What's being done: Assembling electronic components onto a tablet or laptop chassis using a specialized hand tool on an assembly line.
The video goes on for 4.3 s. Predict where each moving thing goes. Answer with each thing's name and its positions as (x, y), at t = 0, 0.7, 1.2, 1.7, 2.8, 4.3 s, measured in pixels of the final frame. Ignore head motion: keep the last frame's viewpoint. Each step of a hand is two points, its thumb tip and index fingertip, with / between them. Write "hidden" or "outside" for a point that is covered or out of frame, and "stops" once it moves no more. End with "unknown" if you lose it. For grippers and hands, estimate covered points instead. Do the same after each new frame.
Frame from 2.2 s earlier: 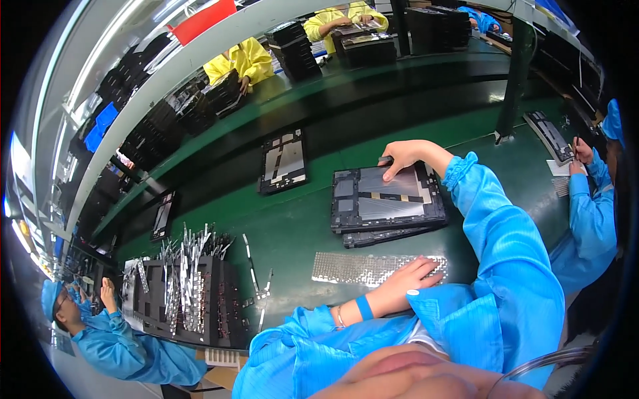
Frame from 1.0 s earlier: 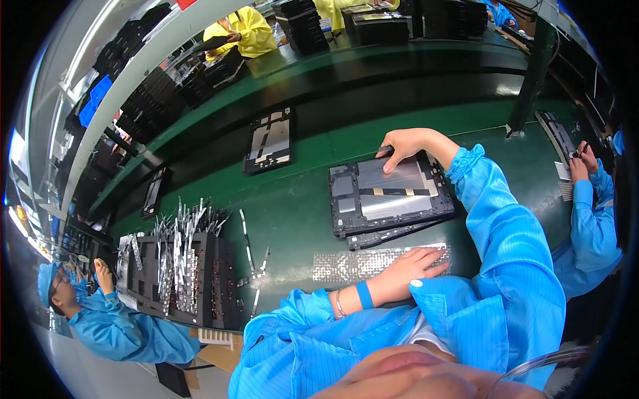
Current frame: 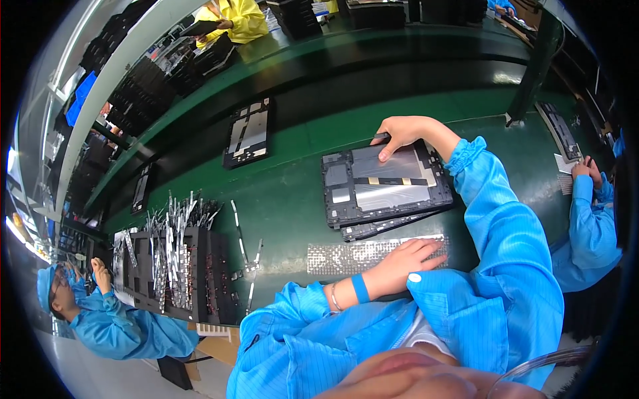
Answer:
black tweezers: (381, 139) (459, 177) (454, 187) (463, 184) (451, 220) (446, 175)
left hand: (429, 276)/(445, 256) (422, 269)/(437, 247) (420, 269)/(434, 250) (417, 264)/(432, 245) stops
right hand: (383, 164)/(377, 150) (440, 201)/(440, 160) (441, 203)/(438, 166) (448, 191)/(446, 163) (443, 228)/(441, 222) (437, 180)/(437, 174)

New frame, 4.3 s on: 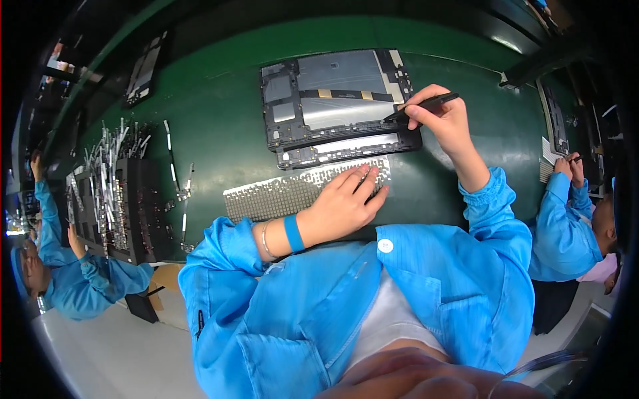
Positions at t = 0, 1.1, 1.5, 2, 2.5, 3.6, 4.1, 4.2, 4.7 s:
black tweezers: (421, 107) (421, 110) (422, 114) (423, 115) (429, 123) (434, 142) (430, 142) (430, 143) (420, 166)
right hand: (409, 110)/(410, 104) (407, 115)/(408, 108) (409, 119)/(408, 111) (408, 122)/(408, 114) (413, 127)/(414, 119) (410, 135)/(419, 130) (407, 134)/(415, 128) (406, 135)/(415, 129) (409, 172)/(406, 164)

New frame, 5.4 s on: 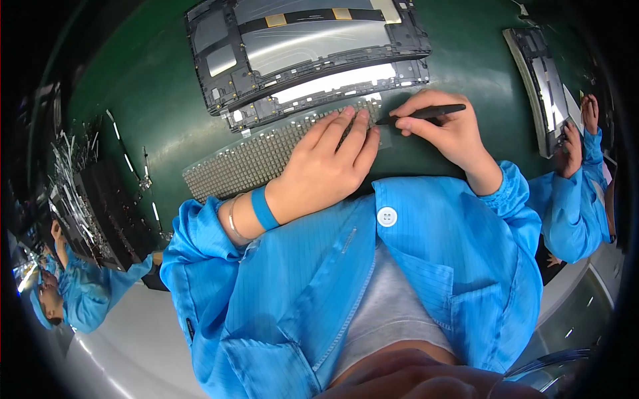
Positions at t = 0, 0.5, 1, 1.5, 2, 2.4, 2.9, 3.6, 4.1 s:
black tweezers: (421, 114) (429, 62) (352, 28) (354, 31) (360, 97) (431, 102) (423, 112) (435, 94) (337, 26)
left hand: (360, 152)/(373, 131) (362, 155)/(374, 134) (368, 156)/(378, 133) (370, 157)/(377, 133) (369, 159)/(378, 135) (361, 157)/(373, 138) (361, 158)/(376, 139) (363, 159)/(379, 140) (372, 165)/(383, 143)
right hand: (403, 122)/(399, 113) (409, 64)/(403, 56) (331, 40)/(328, 33) (333, 43)/(328, 34) (330, 96)/(320, 77) (412, 110)/(411, 101) (403, 124)/(403, 116) (421, 102)/(419, 89) (314, 40)/(312, 29)

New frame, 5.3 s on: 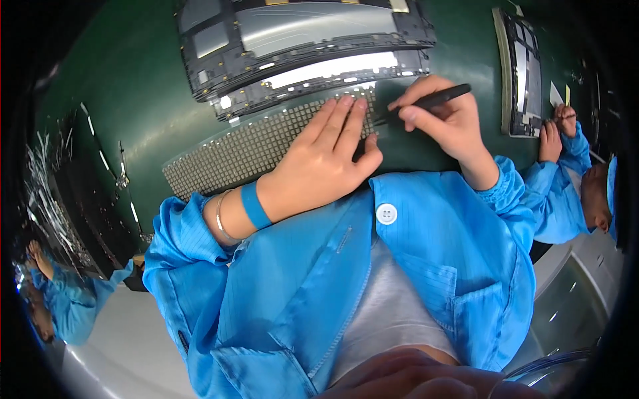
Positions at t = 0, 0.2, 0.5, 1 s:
black tweezers: (423, 104) (422, 116) (420, 115) (440, 128)
left hand: (358, 150)/(367, 140) (359, 151)/(371, 138) (359, 154)/(368, 140) (355, 150)/(364, 122)
right hand: (403, 113)/(401, 104) (405, 125)/(404, 117) (402, 125)/(400, 116) (421, 131)/(422, 125)

